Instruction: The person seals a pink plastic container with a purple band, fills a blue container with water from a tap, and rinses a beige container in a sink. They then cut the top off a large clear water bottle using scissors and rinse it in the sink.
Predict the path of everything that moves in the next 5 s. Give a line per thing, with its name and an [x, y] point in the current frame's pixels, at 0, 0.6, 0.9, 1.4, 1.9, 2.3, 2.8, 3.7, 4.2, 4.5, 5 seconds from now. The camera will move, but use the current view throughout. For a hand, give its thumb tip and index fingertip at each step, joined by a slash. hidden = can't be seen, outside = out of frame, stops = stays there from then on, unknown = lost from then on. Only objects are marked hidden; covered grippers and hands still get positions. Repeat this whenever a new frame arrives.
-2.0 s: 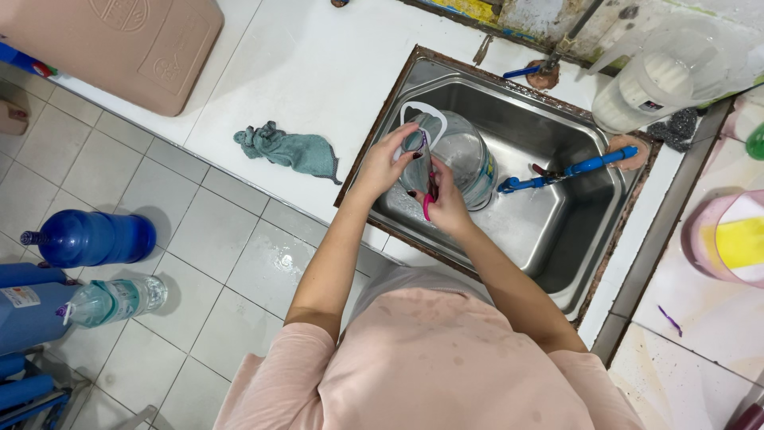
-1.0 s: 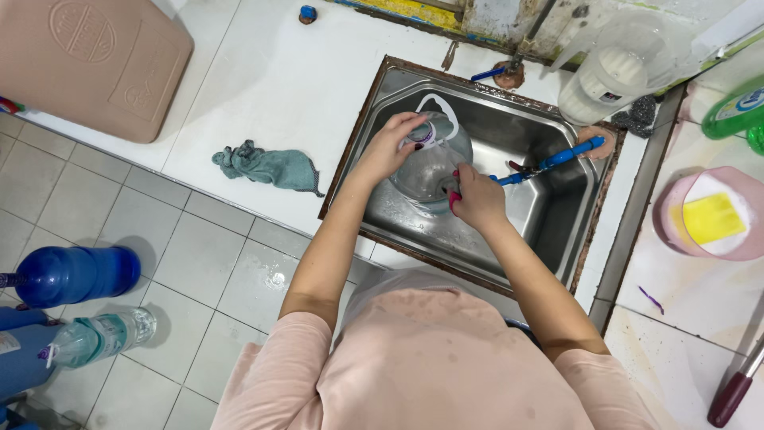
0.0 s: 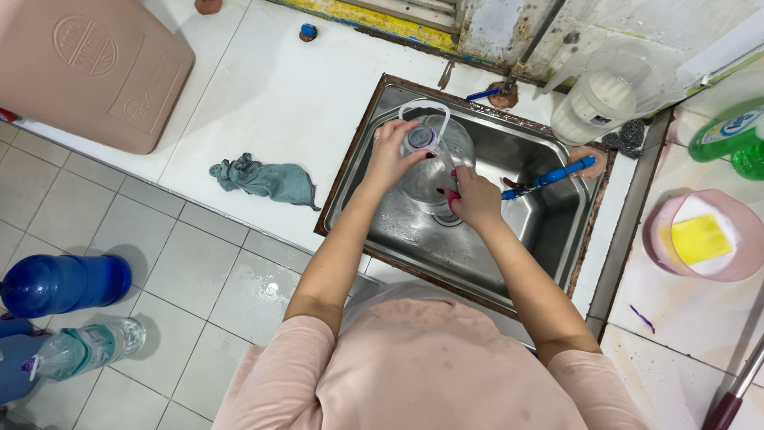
large clear water bottle: [436, 165] [431, 169] [430, 169] [432, 161] [429, 160] [441, 159] [461, 175] [455, 183] [445, 175] stops
pink-handled scissors: [450, 177] [455, 171] [451, 170] [429, 164] [443, 145] [459, 148] [518, 231] [728, 326] outside outside hidden
purple bottle seal ring: [427, 139] [427, 135] [425, 135] [424, 128] [425, 116] [437, 123] [468, 137] [458, 163] [430, 151] [428, 144] [462, 185]
thin purple plastic strip: [642, 318] [642, 318] [642, 318] [642, 318] [642, 318] [642, 318] [642, 318] [642, 318] [642, 318] [628, 312] [584, 255]
left hand: [427, 153]/[418, 120] [423, 143]/[418, 112] [421, 143]/[419, 112] [419, 134]/[413, 104] [422, 126]/[416, 94] [435, 130]/[417, 78] [453, 152]/[462, 136] [448, 159]/[453, 150] [423, 151]/[423, 138] [426, 142]/[423, 131] [450, 182]/[446, 163]
right hand: [441, 190]/[455, 174] [463, 191]/[462, 173] [457, 188]/[457, 170] [424, 171]/[429, 160] [447, 158]/[447, 144] [464, 155]/[467, 146] [512, 241]/[524, 208] [733, 326]/outside [728, 289]/[752, 286] [622, 314]/[630, 309] [577, 258]/[579, 249]

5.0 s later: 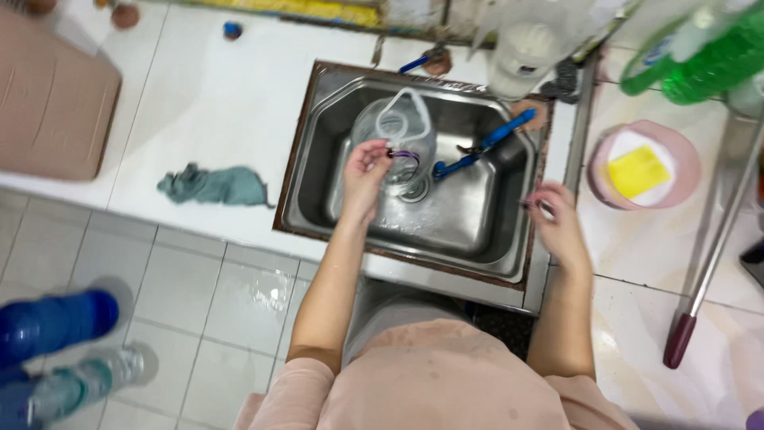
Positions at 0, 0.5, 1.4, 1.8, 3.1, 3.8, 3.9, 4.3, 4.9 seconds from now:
purple bottle seal ring: [403, 158] [322, 294] [292, 348] [263, 404] hidden hidden hidden hidden hidden
thin purple plastic strip: [528, 205] [323, 302] hidden hidden hidden hidden hidden hidden hidden
small translucent bottle cap: hidden hidden hidden [315, 353] [282, 428] [356, 193] hidden hidden hidden
small blue tap lever: [414, 64] [414, 64] [414, 64] [414, 64] [414, 64] [414, 64] [414, 64] [396, 68] hidden
left hand: [391, 157]/[384, 139] [321, 271]/[315, 252] [280, 337]/[272, 324] [307, 331]/[310, 314] [268, 404]/[272, 393] [369, 194]/[358, 182] [395, 138]/[383, 121] [397, 103]/[398, 79] [410, 101]/[409, 87]
right hand: [530, 210]/[530, 201] [339, 283]/[336, 279] [273, 359]/[257, 367] [269, 361]/[252, 380] [439, 242]/[441, 244] [403, 304]/[392, 299] [413, 210]/[402, 206] [394, 74]/[362, 29] [372, 82]/[365, 78]

